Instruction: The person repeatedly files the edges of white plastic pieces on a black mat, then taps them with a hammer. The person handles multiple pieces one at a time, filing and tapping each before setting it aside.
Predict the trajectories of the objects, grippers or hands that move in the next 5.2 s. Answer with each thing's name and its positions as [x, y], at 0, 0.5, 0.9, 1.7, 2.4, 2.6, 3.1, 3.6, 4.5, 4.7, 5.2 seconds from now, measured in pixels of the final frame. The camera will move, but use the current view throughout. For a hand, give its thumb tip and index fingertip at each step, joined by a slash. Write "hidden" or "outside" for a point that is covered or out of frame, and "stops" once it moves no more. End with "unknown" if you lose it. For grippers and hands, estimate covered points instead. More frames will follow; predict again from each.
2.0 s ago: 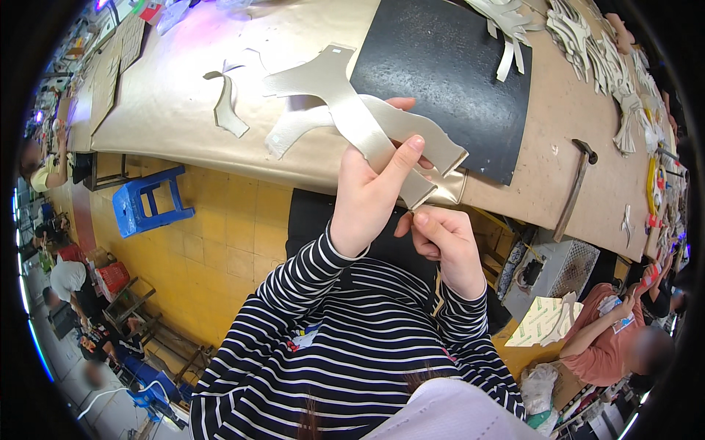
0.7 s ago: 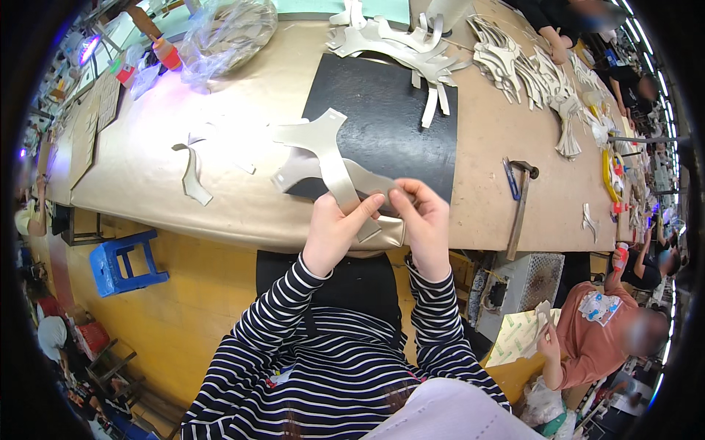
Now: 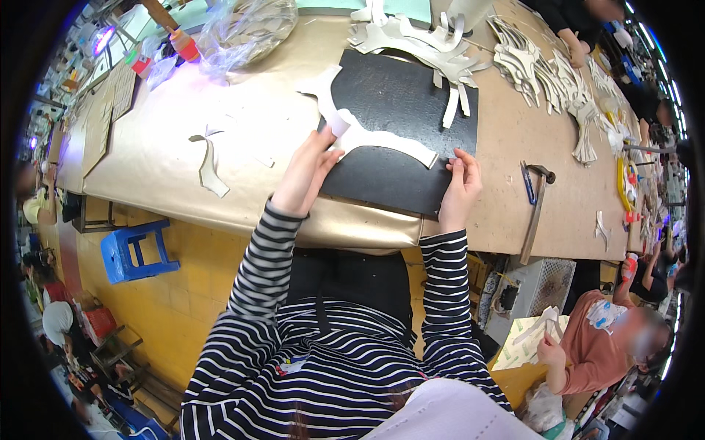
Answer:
slim curved cream strip: [247, 144] [247, 144] [233, 136] [465, 233] [478, 175] [475, 175] [472, 179] [465, 182] [456, 179] stops
left hand: [324, 129]/[332, 127] [263, 168]/[259, 149] [270, 163]/[265, 154] [450, 239]/[461, 218] [407, 185]/[416, 164] [408, 185]/[417, 163] [410, 184]/[420, 165] [416, 178]/[419, 169] [415, 179]/[421, 162] stops
right hand: [460, 158]/[454, 149] [442, 159]/[443, 156] [450, 157]/[453, 150] [414, 220]/[413, 204] [454, 175]/[451, 174] [456, 175]/[453, 177] [446, 183]/[445, 182] [434, 187]/[436, 179] stops

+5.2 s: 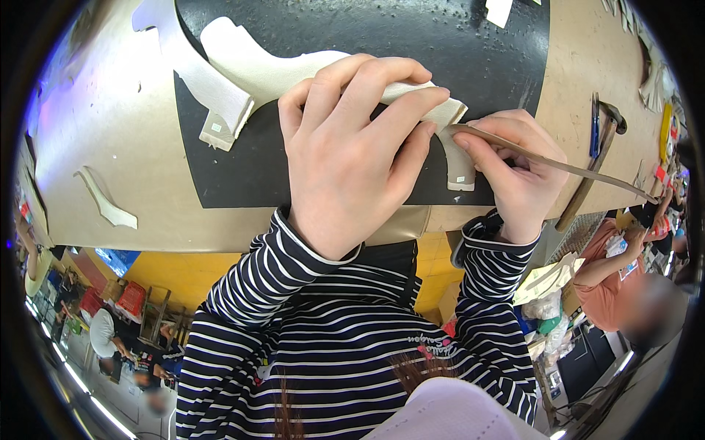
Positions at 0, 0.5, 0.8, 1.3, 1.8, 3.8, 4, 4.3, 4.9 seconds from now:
long wavy cream piece: [313, 64] [313, 64] [314, 63] [308, 63] hidden [309, 65] [309, 64] [310, 64] [335, 69]
slim curved cream strip: [507, 143] [507, 145] [508, 145] [508, 133] [507, 128] [509, 113] [507, 112] [506, 105] [498, 107]
right hand: [463, 140]/[469, 122] [459, 140]/[469, 124] [459, 140]/[469, 124] [463, 132]/[471, 113] [468, 126]/[476, 112] [471, 118]/[476, 106] [471, 118]/[476, 107] [469, 108]/[474, 106] [555, 98]/[615, 106]

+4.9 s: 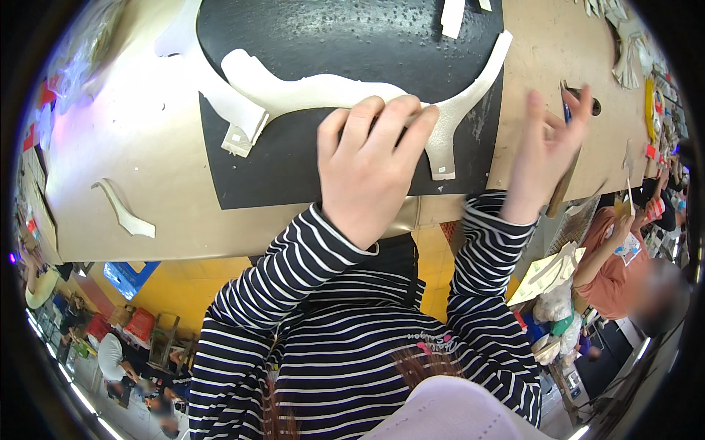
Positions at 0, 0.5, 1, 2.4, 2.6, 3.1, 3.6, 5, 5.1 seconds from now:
long wavy cream piece: [327, 89] [321, 84] [323, 84] [314, 85] [311, 86] [301, 86] [293, 84] [306, 87] [307, 97]
slim curved cream strip: [460, 103] [461, 106] [443, 132] [454, 111] [454, 111] [454, 111] [454, 111] [472, 130] [507, 137]
wooden-handled hammer: [574, 163] [574, 163] [574, 163] [580, 134] [590, 131] [475, 134] [567, 164] [576, 137] [571, 130]
left hand: [406, 138]/[422, 113] [407, 127]/[420, 97] [410, 129]/[416, 117] [382, 110]/[399, 75] [374, 104]/[389, 77] [349, 99]/[357, 70] [335, 96]/[339, 64] [401, 110]/[399, 93] [428, 120]/[429, 106]
right hand: [519, 90]/[579, 87] [546, 136]/[554, 122] [454, 118]/[440, 97] [570, 136]/[584, 124] [584, 131]/[598, 123] [495, 154]/[489, 114] [531, 171]/[552, 130] [563, 130]/[571, 114] [557, 127]/[568, 114]

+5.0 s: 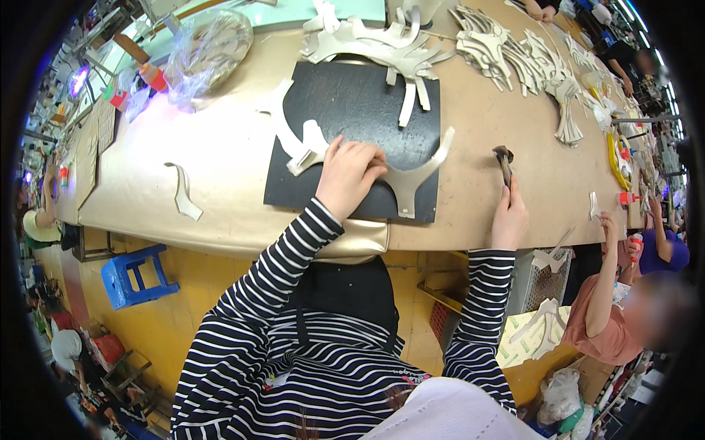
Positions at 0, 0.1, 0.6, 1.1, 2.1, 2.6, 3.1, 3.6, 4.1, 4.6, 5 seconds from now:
long wavy cream piece: [331, 151] [331, 148] [373, 127] [333, 159] [340, 158] [329, 147] [328, 34] hidden hidden hidden hidden
slim curved cream strip: [418, 175] [430, 167] [455, 123] [427, 169] [423, 174] [447, 169] [400, 45] hidden hidden hidden hidden
slim curved cream strip: [181, 196] [181, 196] [181, 196] [181, 196] [181, 196] [181, 196] [181, 196] [181, 196] [195, 177] [320, 221] [343, 199]
wooden-handled hammer: [508, 181] [507, 181] [499, 183] [529, 175] [431, 183] [504, 186] [502, 186] [505, 189] [506, 201] stops
left hand: [380, 171]/[379, 160] [391, 167]/[391, 160] [400, 131]/[408, 121] [381, 175]/[379, 161] [381, 174]/[382, 159] [391, 158]/[393, 155] [333, 40]/[330, 25] [283, 123]/[267, 104] [210, 198]/[207, 187] [316, 213]/[320, 198] [306, 165]/[311, 148]
right hand: [505, 186]/[513, 175] [504, 189]/[513, 178] [481, 188]/[495, 171] [513, 191]/[524, 172] [446, 197]/[443, 170] [503, 191]/[509, 178] [495, 190]/[499, 176] [491, 190]/[493, 177] [382, 204]/[373, 191] [342, 205]/[340, 193] [358, 188]/[360, 162]

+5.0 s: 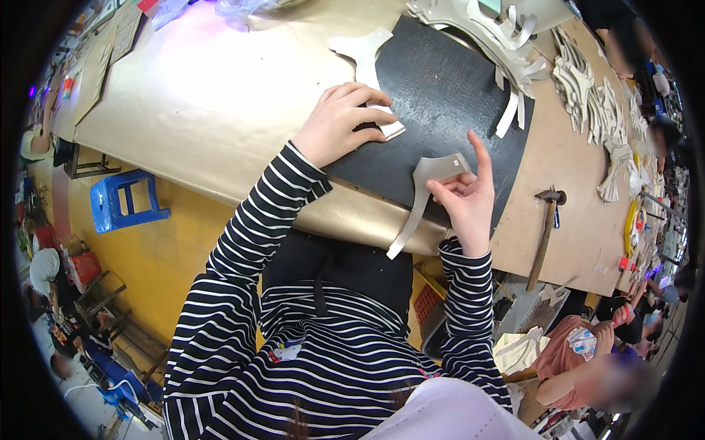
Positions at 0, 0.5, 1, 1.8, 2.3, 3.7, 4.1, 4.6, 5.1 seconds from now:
wide Y-shaped cream piece: [367, 75] [364, 89] [372, 103] [375, 103] [367, 92] stops
slim curved cream strip: [421, 194] [426, 186] [405, 164] [413, 150] [397, 200] [267, 232] [293, 204] [218, 194] [270, 210]
blue thread snips: [555, 213] [555, 213] [555, 213] [555, 213] [555, 213] [584, 205] [431, 217] [385, 235] [396, 266]
left hand: [380, 136]/[392, 118] [388, 141]/[400, 128] [391, 142]/[401, 127] [385, 138]/[400, 118] [432, 203]/[442, 166] [331, 237]/[347, 220] [364, 222]/[368, 183] [303, 207]/[274, 175] [312, 226]/[312, 186]
right hand: [432, 182]/[441, 154] [434, 177]/[434, 159] [418, 155]/[424, 146] [465, 142]/[452, 135] [444, 209]/[435, 190] [579, 212]/[579, 206] [429, 233]/[419, 218] [383, 241]/[384, 231] [399, 259]/[375, 248]

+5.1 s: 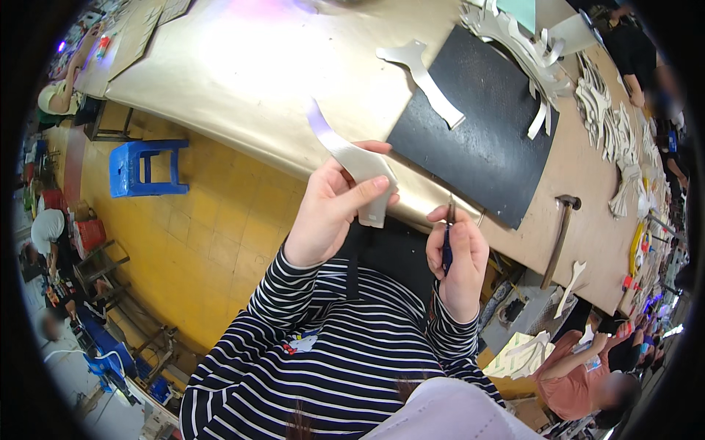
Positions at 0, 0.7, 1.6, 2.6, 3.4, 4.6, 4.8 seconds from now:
slim curved cream strip: [350, 156] [397, 173] [394, 177] [388, 178] [388, 178] [386, 183] [387, 176]
blue thread snips: [449, 229] [449, 245] [446, 250] [443, 249] [442, 247] [442, 252] [442, 246]
left hand: [384, 179]/[382, 147] [434, 230]/[436, 196] [432, 234]/[433, 199] [427, 232]/[428, 198] [426, 231]/[429, 197] [426, 237]/[430, 205] [426, 229]/[429, 199]
right hand: [455, 221]/[430, 212] [468, 231]/[424, 259] [460, 237]/[423, 263] [456, 235]/[422, 262] [454, 234]/[427, 263] [452, 239]/[428, 271] [451, 232]/[428, 263]

